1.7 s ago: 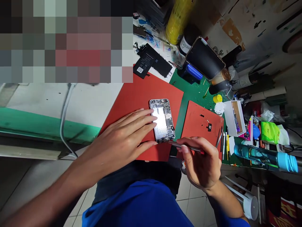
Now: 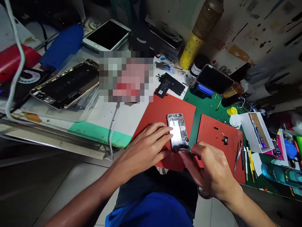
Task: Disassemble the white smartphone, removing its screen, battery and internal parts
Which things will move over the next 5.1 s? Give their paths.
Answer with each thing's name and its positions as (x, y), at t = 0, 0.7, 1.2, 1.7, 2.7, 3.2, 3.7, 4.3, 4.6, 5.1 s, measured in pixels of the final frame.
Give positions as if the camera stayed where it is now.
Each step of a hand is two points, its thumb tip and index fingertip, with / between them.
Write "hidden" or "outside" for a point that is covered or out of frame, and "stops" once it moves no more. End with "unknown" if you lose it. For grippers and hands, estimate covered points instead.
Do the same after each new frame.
silver precision screwdriver with red cap: (188, 151) (189, 151) (189, 151) (192, 151) (200, 148) (196, 150) (221, 163) (222, 165) (223, 165) (220, 164)
left hand: (168, 148)/(174, 137) (169, 149)/(176, 135) (170, 148)/(177, 136) (169, 148)/(176, 136) (171, 148)/(174, 143) (163, 145)/(172, 147) (200, 146)/(200, 146) (214, 132)/(209, 131) (215, 132)/(210, 131) (210, 133)/(212, 134)
right hand: (187, 153)/(189, 158) (189, 156)/(188, 160) (190, 155)/(189, 159) (190, 154)/(189, 155) (203, 144)/(210, 147) (201, 146)/(206, 150) (225, 159)/(228, 162) (220, 161)/(226, 165) (221, 161)/(226, 165) (220, 160)/(222, 163)

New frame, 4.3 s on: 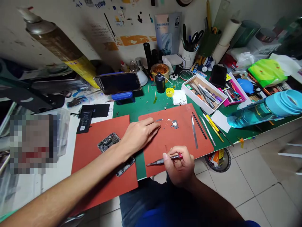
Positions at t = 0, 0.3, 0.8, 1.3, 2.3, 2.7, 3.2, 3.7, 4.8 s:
silver precision screwdriver with red cap: (165, 161) (165, 160) (164, 160) (164, 159) (104, 181) (103, 183) (97, 186) stops
left hand: (157, 128)/(158, 127) (157, 127)/(159, 126) (152, 132)/(161, 128) (122, 141)/(131, 138) (117, 177)/(108, 159) (118, 176)/(107, 159) (118, 176)/(109, 160) (117, 175)/(108, 160) (115, 176)/(109, 160)
right hand: (164, 157)/(169, 157) (163, 156)/(168, 157) (164, 155)/(168, 156) (165, 154)/(169, 154) (107, 179)/(99, 181) (106, 181)/(96, 186) (99, 186)/(95, 200) (98, 187)/(92, 198) (100, 188)/(91, 195)

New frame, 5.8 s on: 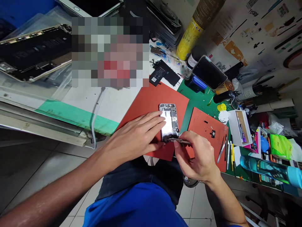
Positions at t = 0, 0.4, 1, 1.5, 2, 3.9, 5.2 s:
opened smartphone chassis: (169, 122) (169, 122) (169, 122) (169, 122) (169, 122) (169, 122) (171, 128)
silver precision screwdriver with red cap: (181, 141) (194, 137) (183, 137) (209, 151) (211, 153) hidden (220, 140)
left hand: (160, 139)/(168, 123) (162, 141)/(167, 124) (157, 133)/(161, 136) (199, 133)/(199, 135) (204, 126)/(200, 126) (153, 158)/(181, 151) (167, 119)/(169, 126)
right hand: (177, 144)/(175, 141) (194, 135)/(201, 135) (188, 135)/(193, 138) (211, 148)/(215, 150) (209, 150)/(217, 152) unknown

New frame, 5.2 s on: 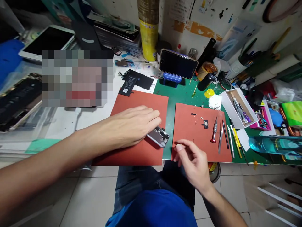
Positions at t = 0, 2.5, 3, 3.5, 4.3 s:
opened smartphone chassis: (153, 132) (137, 151) (138, 142) (142, 139) (151, 180)
left hand: (145, 125)/(151, 131) (157, 159)/(150, 128) (155, 153)/(143, 126) (159, 155)/(143, 127) (174, 176)/(148, 148)
right hand: (179, 146)/(176, 146) (165, 136)/(154, 136) (169, 136)/(158, 136) (172, 134)/(159, 133) (185, 154)/(171, 166)

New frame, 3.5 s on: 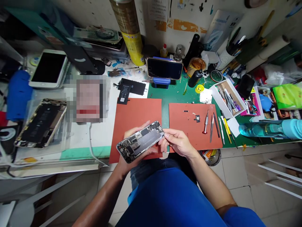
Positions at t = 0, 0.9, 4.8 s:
opened smartphone chassis: (141, 142) (147, 167) hidden
left hand: (157, 151)/(142, 130) (170, 165)/(146, 148) unknown
right hand: (165, 134)/(156, 133) (174, 149)/(166, 158) (236, 132)/(231, 132)

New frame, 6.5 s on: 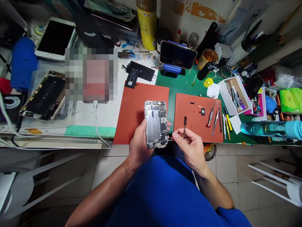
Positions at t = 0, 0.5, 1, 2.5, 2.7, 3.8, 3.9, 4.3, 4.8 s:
opened smartphone chassis: (156, 124) (162, 128) (162, 129) (168, 130) (171, 127) hidden hidden (163, 118) (172, 122)
thin black brush tool: (185, 127) (184, 128) (184, 127) (180, 134) (178, 136) (247, 160) (246, 160) (237, 161) hidden
left hand: (149, 116)/(165, 119) (155, 120)/(169, 123) (155, 121)/(170, 123) (162, 134)/(173, 125) (165, 137)/(174, 126) unknown
right hand: (172, 134)/(172, 136) (174, 136)/(173, 139) (176, 136)/(173, 142) (176, 139)/(172, 142) (176, 142)/(172, 142) (243, 156)/(243, 156) unknown

